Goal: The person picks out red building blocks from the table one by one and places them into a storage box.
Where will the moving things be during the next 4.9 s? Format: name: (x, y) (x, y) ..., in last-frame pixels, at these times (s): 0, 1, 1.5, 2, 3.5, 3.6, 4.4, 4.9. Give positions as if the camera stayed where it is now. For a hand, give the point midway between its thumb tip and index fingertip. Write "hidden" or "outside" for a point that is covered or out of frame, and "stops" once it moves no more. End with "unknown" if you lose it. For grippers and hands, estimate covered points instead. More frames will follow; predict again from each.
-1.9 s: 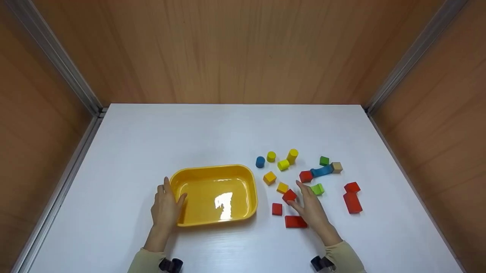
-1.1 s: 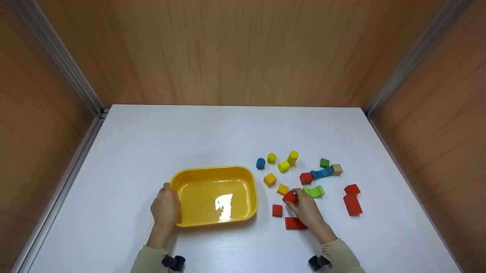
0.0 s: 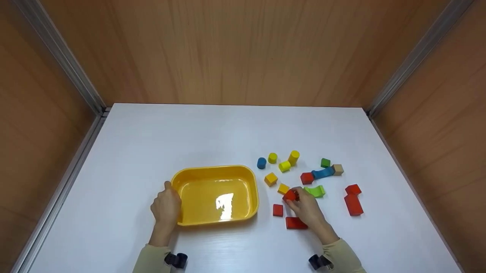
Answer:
red cube block: (290, 196) (271, 193) (257, 192) (244, 193) (232, 202) stops
right hand: (285, 197) (266, 192) (252, 191) (239, 194) (225, 203) (225, 204) (231, 198) (243, 199)

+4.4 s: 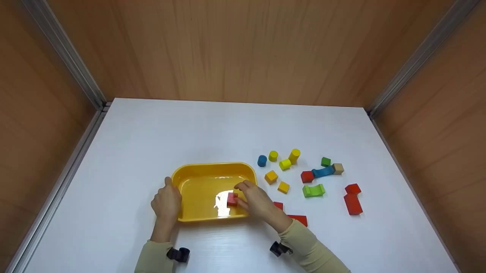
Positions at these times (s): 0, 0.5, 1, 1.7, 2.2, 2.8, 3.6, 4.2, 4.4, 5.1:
red cube block: (279, 206) (279, 206) (279, 206) (279, 206) (277, 208) (277, 207) (272, 204) (268, 197) (264, 194) (248, 187)
right hand: (231, 195) (243, 196) (259, 199) (268, 205) (269, 207) (269, 209) (265, 205) (260, 199) (257, 196) (242, 189)

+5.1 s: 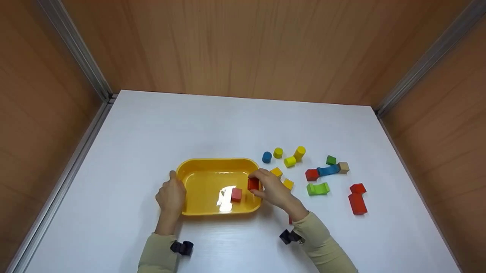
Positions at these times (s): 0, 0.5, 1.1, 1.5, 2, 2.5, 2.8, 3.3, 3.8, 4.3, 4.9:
red cube block: (253, 184) (246, 180) (243, 182) hidden hidden hidden (245, 184) stops
right hand: (246, 185) (239, 182) (237, 184) (237, 183) (237, 186) (236, 186) (239, 185) (253, 186) (270, 196) (282, 206) (292, 213)

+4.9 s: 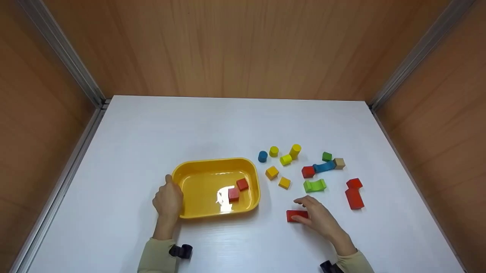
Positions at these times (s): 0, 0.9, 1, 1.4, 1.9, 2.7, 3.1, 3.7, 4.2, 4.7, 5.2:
long red rectangular block: (297, 216) (297, 216) (297, 215) (296, 215) (290, 208) (279, 192) (268, 183) (249, 173) (236, 171) (226, 173) (221, 176)
right hand: (289, 211) (291, 216) (291, 216) (290, 216) (284, 210) (273, 194) (262, 184) (245, 175) (231, 173) (221, 174) (217, 177)

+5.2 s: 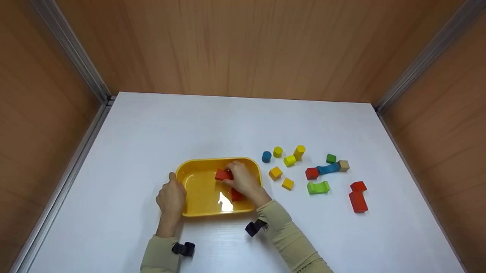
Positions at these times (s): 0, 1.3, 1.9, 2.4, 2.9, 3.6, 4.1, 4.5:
right hand: (220, 176) (220, 182) (221, 180) (226, 177) (244, 172) (278, 171) (293, 172) unknown

